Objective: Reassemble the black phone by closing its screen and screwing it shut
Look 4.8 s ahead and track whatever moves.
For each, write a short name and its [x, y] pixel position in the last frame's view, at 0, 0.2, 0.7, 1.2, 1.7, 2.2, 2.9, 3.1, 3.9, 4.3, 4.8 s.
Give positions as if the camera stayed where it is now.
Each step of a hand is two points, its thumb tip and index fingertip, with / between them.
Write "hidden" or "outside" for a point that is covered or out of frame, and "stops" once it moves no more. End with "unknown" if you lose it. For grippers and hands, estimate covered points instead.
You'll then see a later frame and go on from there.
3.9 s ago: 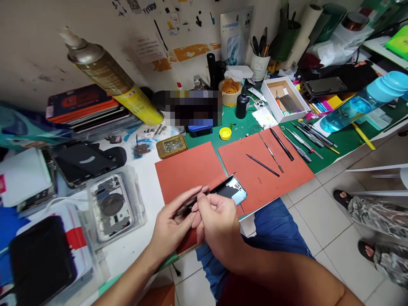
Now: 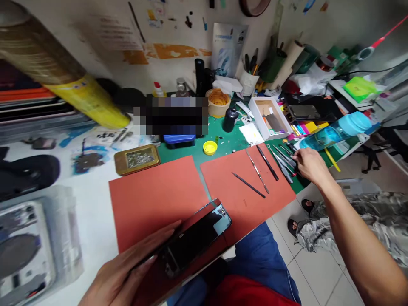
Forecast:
silver metal tweezers: hidden hidden [303, 211] [274, 233] [258, 242] [252, 244] [251, 242] [251, 243] [257, 242] [267, 219] [257, 164]
right hand: [288, 158]/[292, 154] [293, 157]/[294, 155] [304, 213]/[297, 205] [262, 228]/[262, 225] [249, 229]/[244, 227] [244, 231]/[239, 229] [243, 230]/[239, 228] [243, 230]/[239, 228] [247, 231]/[245, 227] [255, 209]/[255, 204] [253, 165]/[245, 162]

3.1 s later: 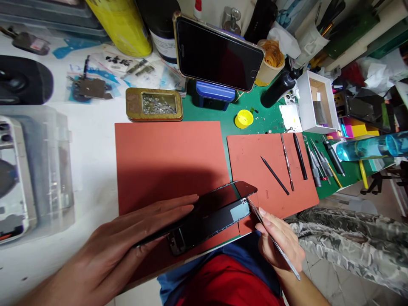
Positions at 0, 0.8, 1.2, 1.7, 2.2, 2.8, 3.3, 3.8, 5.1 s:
silver metal tweezers: [274, 241] [285, 244] [303, 222] [296, 155] [302, 164] [295, 169] stops
right hand: [261, 222]/[261, 220] [266, 224]/[273, 222] [282, 204]/[292, 201] [291, 154]/[284, 148] [297, 173]/[296, 161] [217, 236]/[197, 260] [202, 238]/[192, 263] [210, 242]/[197, 264] [248, 224]/[245, 226]

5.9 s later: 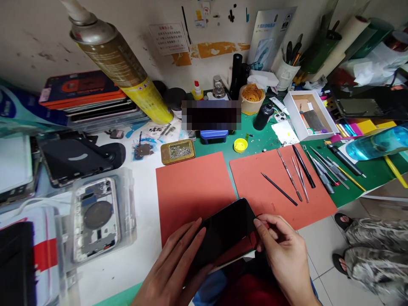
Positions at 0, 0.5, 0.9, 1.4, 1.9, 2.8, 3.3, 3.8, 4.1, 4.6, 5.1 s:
black phone with loose screen: [224, 235] [224, 234] [228, 239] [227, 239] [241, 283] outside [255, 305] [255, 303] outside outside outside
left hand: [202, 259]/[205, 230] [205, 255]/[210, 228] [215, 260]/[209, 230] [215, 255]/[219, 223] [235, 304]/[218, 247] [249, 303]/[237, 246] outside/[241, 251] [246, 299]/[242, 250] [244, 302]/[241, 249] outside/[244, 253] outside/[247, 261]
right hand: [256, 220]/[256, 222] [258, 234]/[254, 236] [238, 262]/[234, 252] [243, 274]/[235, 249] [249, 305]/[238, 259] unknown

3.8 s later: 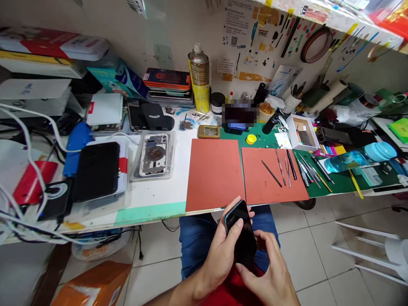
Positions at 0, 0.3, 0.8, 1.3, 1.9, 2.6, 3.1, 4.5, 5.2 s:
left hand: [239, 218]/[238, 201] [238, 216]/[239, 200] [239, 215]/[242, 198] [240, 217]/[244, 198] [238, 216]/[244, 198] [237, 217]/[245, 200] [238, 218]/[245, 201] [242, 220]/[248, 200] [242, 221]/[247, 202]
right hand: [244, 260]/[251, 236] [245, 257]/[252, 233] [245, 257]/[255, 230] [245, 258]/[257, 231] [246, 257]/[258, 230] [246, 258]/[260, 231] stops

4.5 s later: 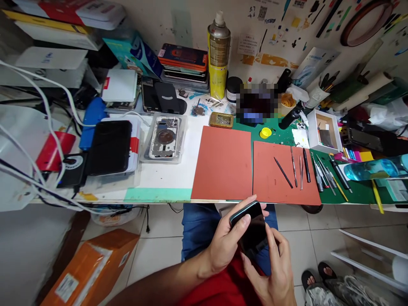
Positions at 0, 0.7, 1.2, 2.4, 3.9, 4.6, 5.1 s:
black phone with loose screen: [250, 230] [250, 229] [251, 229] [252, 232] [257, 232] [257, 223] [259, 223]
left hand: [248, 217]/[256, 197] [247, 218]/[255, 199] [254, 222]/[260, 201] [252, 219]/[261, 199] [259, 228]/[266, 205] [234, 224]/[265, 207] [235, 226]/[266, 207]

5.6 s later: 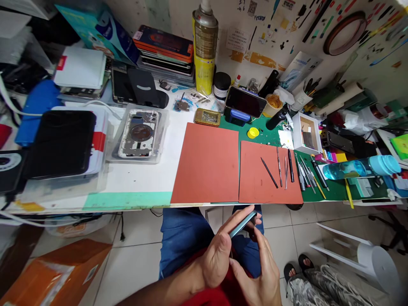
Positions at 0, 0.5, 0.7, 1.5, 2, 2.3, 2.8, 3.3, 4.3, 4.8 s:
black phone with loose screen: [244, 227] [237, 235] [237, 238] [250, 279] [250, 272] [250, 271] [253, 254] [252, 263] [251, 275] [251, 275]
left hand: [219, 232]/[251, 210] [227, 241]/[252, 228] [224, 228]/[251, 228] [244, 250]/[264, 273] [251, 244]/[261, 267] [251, 244]/[261, 268] [252, 248]/[260, 259] [248, 244]/[260, 269] [251, 241]/[264, 272] [252, 241]/[269, 276]
right hand: [236, 255]/[255, 228] [232, 253]/[248, 227] [231, 263]/[249, 232] [254, 242]/[246, 245] [251, 237]/[247, 244] [252, 237]/[250, 245] [252, 242]/[249, 246] [254, 242]/[248, 241] [257, 235]/[247, 237] [260, 232]/[248, 234]

